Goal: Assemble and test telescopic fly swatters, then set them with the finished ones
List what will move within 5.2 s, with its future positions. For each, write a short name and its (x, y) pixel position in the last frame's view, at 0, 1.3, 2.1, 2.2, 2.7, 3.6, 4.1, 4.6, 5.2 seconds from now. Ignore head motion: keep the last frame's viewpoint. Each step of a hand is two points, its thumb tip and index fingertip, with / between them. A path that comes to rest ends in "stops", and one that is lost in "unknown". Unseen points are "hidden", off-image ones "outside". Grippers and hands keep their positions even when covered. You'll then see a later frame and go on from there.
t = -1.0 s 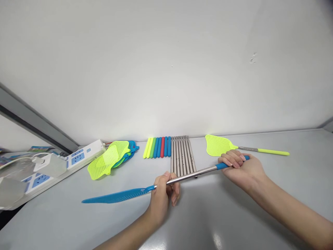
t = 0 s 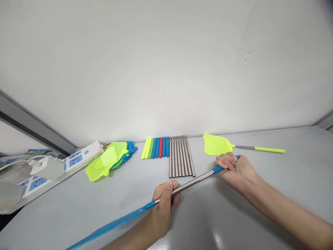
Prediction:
blue telescopic fly swatter: (168, 197) (160, 192) (159, 189) (159, 190) (160, 198) (162, 222) (166, 195) (178, 170) (176, 171)
left hand: (170, 181)/(173, 204) (173, 176)/(175, 201) (172, 177)/(167, 202) (173, 178)/(167, 202) (175, 186)/(171, 207) (186, 205)/(181, 215) (185, 183)/(178, 205) (170, 171)/(176, 190) (156, 163)/(169, 166)
right hand: (226, 159)/(237, 161) (200, 169)/(197, 158) (193, 172)/(194, 177) (193, 172)/(196, 186) (196, 177)/(207, 211) (191, 185)/(207, 226) (200, 176)/(204, 204) (207, 169)/(210, 187) (203, 170)/(207, 191)

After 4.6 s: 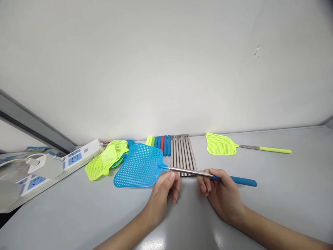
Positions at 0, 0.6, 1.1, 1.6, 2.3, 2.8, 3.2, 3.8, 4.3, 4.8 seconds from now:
blue telescopic fly swatter: (180, 170) (178, 171) (177, 173) (180, 178) (182, 173) stops
left hand: (172, 171)/(178, 191) (157, 163)/(171, 166) (159, 168)/(172, 166) (168, 175)/(184, 177) (163, 168)/(173, 175) (158, 165)/(170, 173) (159, 166)/(172, 176) (163, 167)/(179, 179) (164, 167)/(176, 172) (164, 166)/(177, 170)
right hand: (210, 169)/(214, 189) (206, 171)/(210, 192) (207, 170)/(216, 194) (205, 171)/(218, 199) (206, 167)/(215, 188) (202, 167)/(207, 185) (200, 166)/(203, 183) (202, 165)/(196, 181) (204, 165)/(196, 186) (204, 163)/(192, 181)

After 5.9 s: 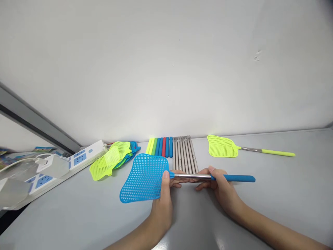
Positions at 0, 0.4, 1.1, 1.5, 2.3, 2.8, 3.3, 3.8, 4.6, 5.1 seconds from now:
left hand: (167, 173)/(182, 173) (168, 171)/(185, 172) (167, 172)/(183, 174) (166, 171)/(182, 176) (166, 170)/(185, 182) stops
right hand: (209, 166)/(194, 178) (208, 166)/(195, 180) (207, 165)/(193, 180) (207, 165)/(193, 181) (207, 165)/(193, 185) (205, 167)/(192, 186) (206, 165)/(193, 186) (206, 164)/(195, 185) stops

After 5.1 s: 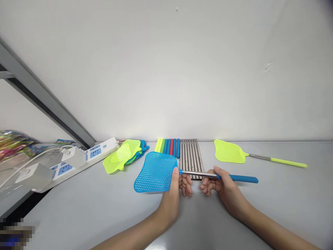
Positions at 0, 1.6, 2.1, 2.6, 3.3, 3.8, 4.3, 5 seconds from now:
blue telescopic fly swatter: (193, 173) (195, 184) (189, 172) (193, 177) (193, 178) (192, 176) stops
left hand: (178, 167)/(192, 182) (183, 179)/(182, 192) (172, 168)/(182, 181) (186, 174)/(189, 186) (189, 176)/(189, 187) (186, 172)/(190, 186) (185, 172)/(195, 191) (180, 172)/(185, 193)
right hand: (211, 166)/(204, 184) (206, 183)/(223, 197) (207, 170)/(207, 184) (213, 170)/(213, 193) (213, 170)/(213, 191) (212, 169)/(210, 190) (212, 171)/(207, 185) (214, 170)/(210, 185)

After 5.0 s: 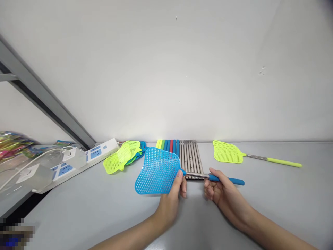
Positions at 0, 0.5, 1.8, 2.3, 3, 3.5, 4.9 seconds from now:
blue telescopic fly swatter: (191, 174) (198, 172) (202, 173) (203, 173) (204, 175) (204, 174) (255, 139)
left hand: (180, 171)/(184, 192) (175, 169)/(187, 180) (179, 170)/(193, 185) (183, 169)/(193, 184) (185, 171)/(194, 186) (185, 170)/(194, 185) (192, 175)/(195, 188)
right hand: (212, 169)/(208, 184) (215, 168)/(214, 183) (213, 168)/(211, 186) (212, 168)/(210, 182) (213, 167)/(212, 182) (215, 167)/(213, 180) (261, 137)/(266, 144)

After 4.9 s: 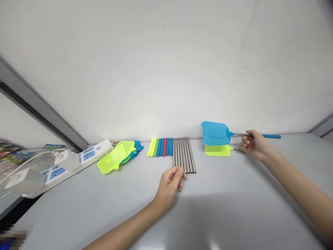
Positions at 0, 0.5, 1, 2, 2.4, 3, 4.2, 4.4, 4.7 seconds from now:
blue telescopic fly swatter: (239, 134) (242, 147) (236, 148) (233, 147) stops
neon yellow swatter head: (111, 161) (111, 161) (111, 161) (115, 170) (120, 178) (122, 179) (133, 187) (135, 188) (143, 197)
silver telescopic rod: (191, 155) (191, 155) (191, 155) (192, 158) (194, 165) (199, 181) (207, 187) stops
left hand: (183, 168)/(187, 180) (183, 170)/(186, 182) (148, 152)/(146, 155) (142, 152)/(131, 166) (145, 157)/(141, 151) (146, 170)/(148, 156) (134, 169)/(127, 177) (143, 171)/(136, 180) (151, 178)/(151, 184)
right hand: (245, 132)/(249, 138) (249, 145)/(248, 148) (239, 150)/(235, 151) (203, 174)/(193, 175) (206, 171)/(196, 177) (206, 183)/(201, 198) (207, 176)/(199, 187) (207, 176)/(200, 187) (207, 178)/(205, 195)

